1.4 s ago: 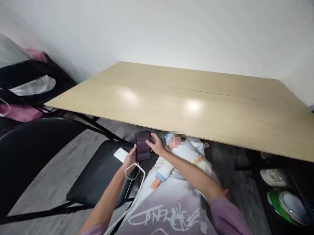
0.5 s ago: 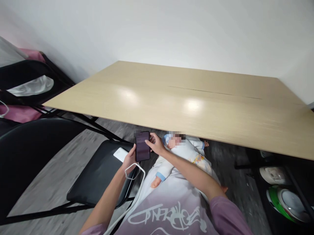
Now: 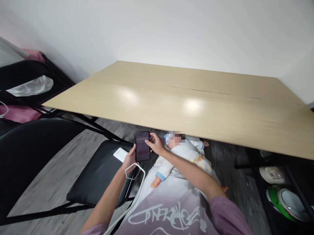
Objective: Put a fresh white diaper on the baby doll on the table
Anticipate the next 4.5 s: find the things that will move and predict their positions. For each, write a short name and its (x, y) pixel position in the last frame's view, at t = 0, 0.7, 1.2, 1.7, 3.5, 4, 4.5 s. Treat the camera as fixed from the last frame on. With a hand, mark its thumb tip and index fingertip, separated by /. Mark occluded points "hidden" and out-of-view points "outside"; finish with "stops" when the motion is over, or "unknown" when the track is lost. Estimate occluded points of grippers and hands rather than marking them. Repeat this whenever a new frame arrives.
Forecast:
black smartphone: (142, 146) (143, 146) (143, 146) (143, 146) (113, 164) (113, 167) (111, 164)
left hand: (138, 145)/(147, 141) (138, 145)/(146, 142) (137, 146)/(145, 142) (138, 146)/(146, 142) (113, 160)/(108, 162) (110, 168)/(107, 172) unknown
right hand: (145, 141)/(147, 136) (144, 141)/(148, 137) (144, 141)/(148, 137) (147, 137)/(147, 138) (207, 164)/(207, 159) (203, 156)/(200, 155) (206, 149)/(205, 150)

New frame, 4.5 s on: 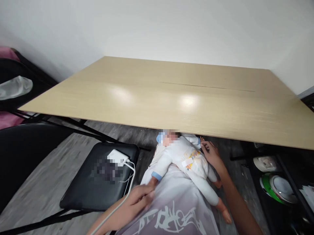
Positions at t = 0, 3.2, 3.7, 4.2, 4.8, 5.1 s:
baby doll in white outfit: (182, 155) (175, 161) (171, 161) (179, 165) (192, 130) (190, 125)
white diaper with orange print: (194, 164) (196, 155) hidden hidden hidden hidden
right hand: (201, 145)/(201, 146) (207, 140)/(203, 139) (181, 145)/(178, 141) (199, 154)/(194, 139) (218, 125)/(217, 119) (216, 122)/(214, 116)

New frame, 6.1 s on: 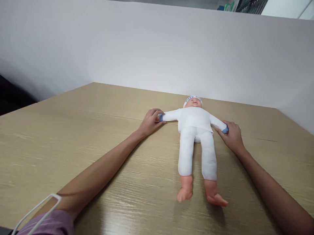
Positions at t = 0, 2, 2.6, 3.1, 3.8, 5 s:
baby doll in white outfit: (195, 124) (197, 125) (197, 125) (197, 125) (197, 125) (191, 116)
white diaper with orange print: hidden hidden outside outside outside (193, 161)

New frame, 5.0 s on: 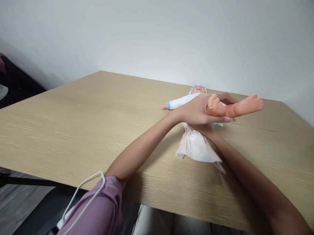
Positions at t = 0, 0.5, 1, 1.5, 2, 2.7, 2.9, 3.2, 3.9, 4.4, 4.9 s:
baby doll in white outfit: (199, 102) (201, 103) (202, 112) (200, 111) (201, 110) (201, 112) (201, 121) (201, 124) stops
white diaper with orange print: (197, 144) (198, 144) (199, 144) (199, 144) (198, 143) (199, 118) (198, 130) (199, 132) (199, 136) (200, 135) (196, 134)
left hand: (233, 121)/(240, 111) (228, 129)/(238, 117) (194, 147)/(202, 137) (179, 146)/(193, 145) (188, 156)/(192, 144) (201, 101)/(197, 108) (195, 111)/(191, 119) (187, 108)/(186, 108) (216, 132)/(212, 119) (209, 130)/(210, 112) (172, 130)/(166, 128)
right hand: (198, 104)/(194, 99) (209, 132)/(209, 124) (220, 147)/(211, 138) (223, 149)/(211, 148) (210, 160)/(203, 146) (210, 104)/(205, 108) (209, 115)/(205, 118) (220, 126)/(221, 126) (225, 129)/(228, 136) (211, 128)/(210, 123) (201, 121)/(201, 122)

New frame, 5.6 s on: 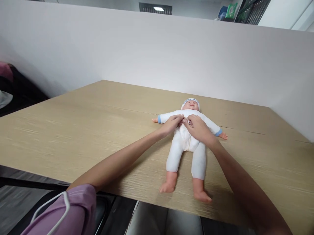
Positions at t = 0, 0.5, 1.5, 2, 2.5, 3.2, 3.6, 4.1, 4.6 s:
left hand: (186, 117)/(182, 124) (185, 134)/(183, 136) (187, 148)/(181, 148) (187, 147)/(181, 146) (185, 143)/(176, 134) (185, 138)/(183, 142) (183, 136)/(178, 141) (175, 130)/(174, 136) (174, 122)/(171, 115)
right hand: (183, 121)/(188, 126) (192, 127)/(193, 128) (192, 151)/(194, 151) (193, 149)/(195, 147) (197, 145)/(201, 145) (196, 144)/(197, 146) (196, 144)/(197, 146) (213, 137)/(214, 139) (205, 128)/(209, 121)

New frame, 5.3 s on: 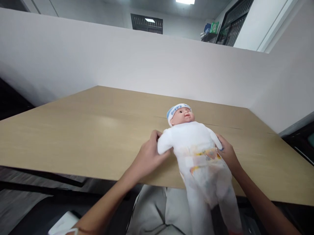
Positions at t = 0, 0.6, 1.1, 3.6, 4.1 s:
baby doll in white outfit: (196, 155) outside outside outside outside
white diaper with orange print: (209, 175) outside outside hidden (182, 189)
left hand: (170, 148)/(163, 142) outside outside outside outside
right hand: (210, 142)/(208, 135) (193, 219)/(185, 202) (197, 231)/outside unknown

